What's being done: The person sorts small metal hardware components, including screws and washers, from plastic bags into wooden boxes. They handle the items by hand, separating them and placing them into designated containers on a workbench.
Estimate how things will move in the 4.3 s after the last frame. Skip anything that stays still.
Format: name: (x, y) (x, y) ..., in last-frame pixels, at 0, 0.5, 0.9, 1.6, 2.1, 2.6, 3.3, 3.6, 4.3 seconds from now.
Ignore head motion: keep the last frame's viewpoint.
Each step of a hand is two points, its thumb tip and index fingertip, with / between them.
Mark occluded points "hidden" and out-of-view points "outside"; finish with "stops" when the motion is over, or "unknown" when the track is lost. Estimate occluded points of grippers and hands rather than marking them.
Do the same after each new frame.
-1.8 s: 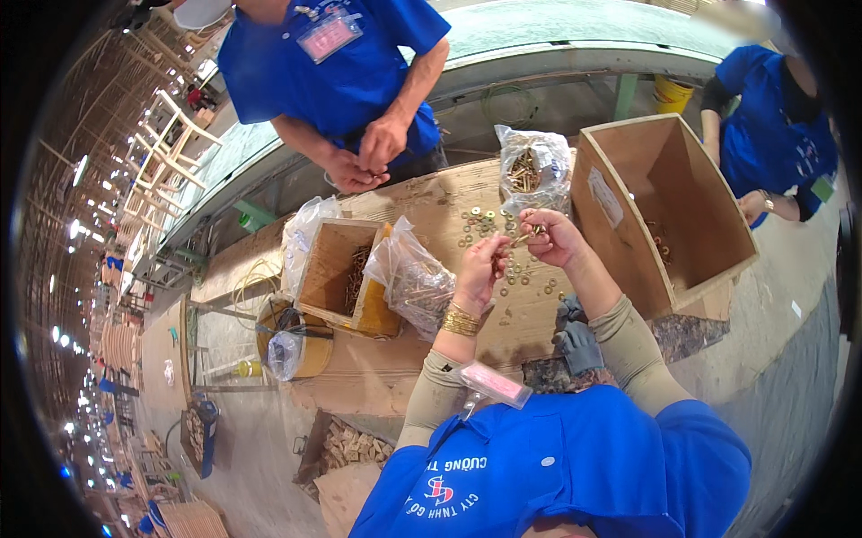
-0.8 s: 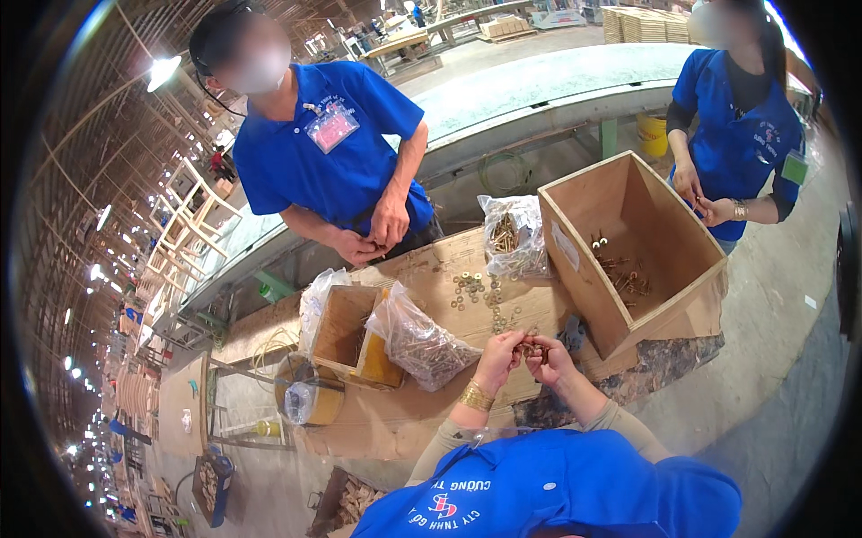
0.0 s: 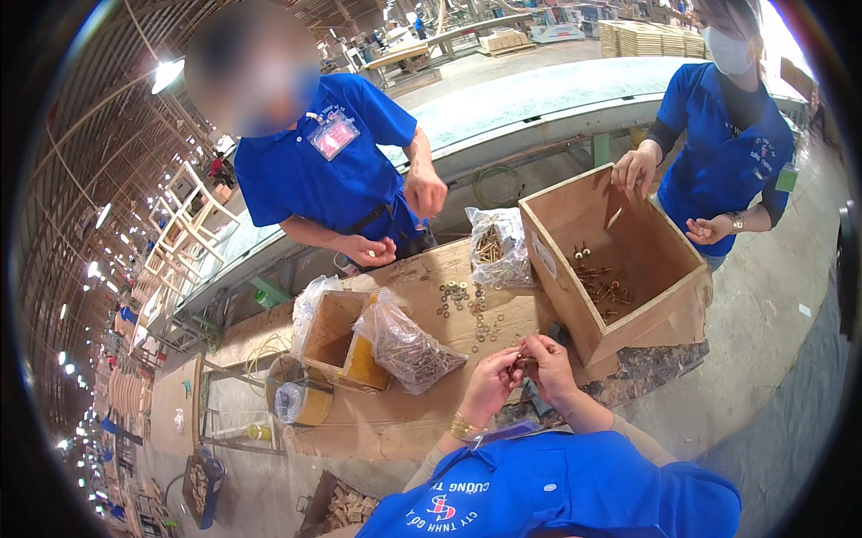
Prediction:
handful of brass screws: (527, 362) (600, 333) (660, 246) (631, 237) (651, 254) (622, 260) hidden hidden (620, 244)
brass screw: hidden (591, 300) (618, 256) (609, 250) hidden hidden hidden hidden hidden
left hand: (514, 351)/(525, 348) (542, 313)/(546, 309) (599, 257)/(608, 253) (607, 255)/(615, 254) (607, 238)/(612, 241) (521, 376)/(527, 377) (533, 352)/(535, 348) (543, 294)/(542, 289) (596, 261)/(599, 256)
right hand: (529, 338)/(521, 343) (597, 299)/(583, 304) (633, 253)/(636, 260) (616, 243)/(621, 250) (641, 237)/(637, 230) (617, 242)/(610, 236) (618, 243)/(609, 237) (615, 253)/(618, 253) (621, 252)/(622, 250)

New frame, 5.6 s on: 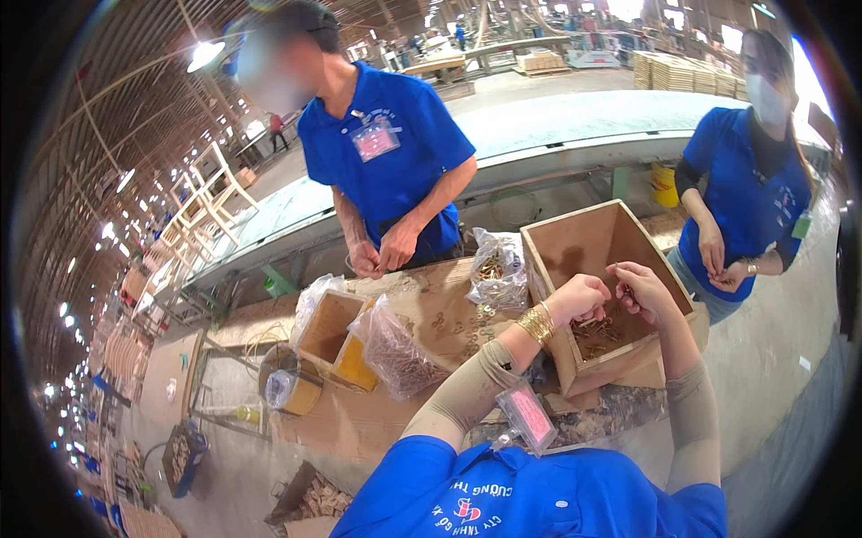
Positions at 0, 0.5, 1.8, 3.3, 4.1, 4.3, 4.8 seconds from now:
handful of brass screws: (626, 289) (601, 290) hidden hidden (633, 297) (600, 300) (582, 289)
handful of metal washers: hidden hidden hidden hidden (494, 334) (486, 351) (514, 319)
brass screw: hidden hidden hidden hidden (623, 299) (589, 302) (556, 300)
left hand: (599, 300)/(607, 299) (517, 327)/(526, 329) (576, 298)/(582, 299) (584, 306)/(591, 303) (495, 321)/(500, 312) (483, 338)/(491, 337) (520, 304)/(530, 305)
right hand: (619, 274)/(612, 274) (602, 280)/(601, 280) (585, 281)/(593, 285) (613, 275)/(605, 283) (625, 284)/(624, 284) (597, 290)/(594, 288) (565, 289)/(562, 287)

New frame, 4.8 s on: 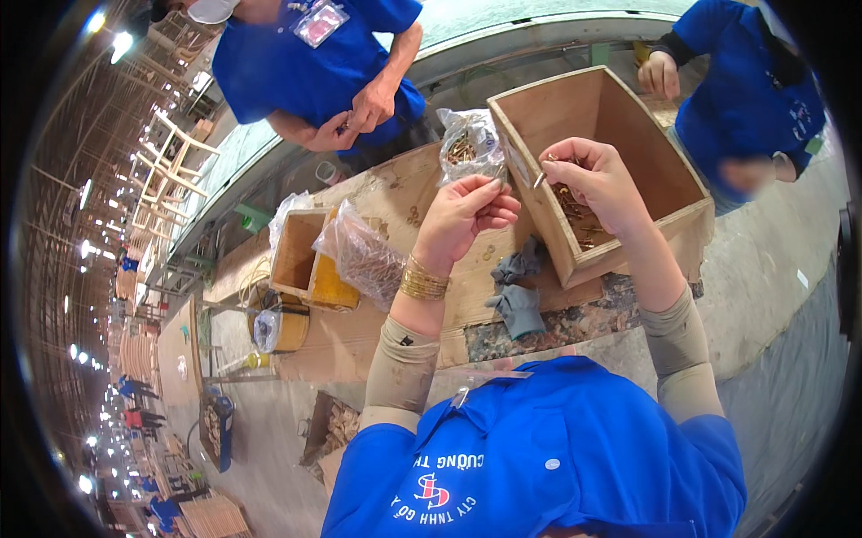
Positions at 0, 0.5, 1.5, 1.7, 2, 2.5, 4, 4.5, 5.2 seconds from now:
handful of brass screws: (571, 163) (632, 151) hidden hidden hidden hidden hidden hidden hidden
handful of metal washers: (490, 204) (571, 171) hidden hidden hidden hidden hidden hidden hidden
brass screw: (540, 178) (593, 152) hidden hidden hidden hidden hidden hidden hidden
left hand: (496, 185)/(509, 186) (579, 157)/(590, 151) (586, 176)/(591, 162) (568, 175)/(573, 166) (554, 165)/(562, 163) (576, 171)/(581, 170) (552, 162)/(558, 156) (578, 172)/(587, 171) (620, 188)/(623, 192)
right hand: (550, 163)/(546, 161) (610, 143)/(607, 137) (619, 171)/(609, 165) (612, 174)/(605, 171) (592, 177)/(589, 169) (599, 169)/(599, 168) (589, 144)/(594, 149) (597, 157)/(596, 155) (645, 147)/(635, 133)

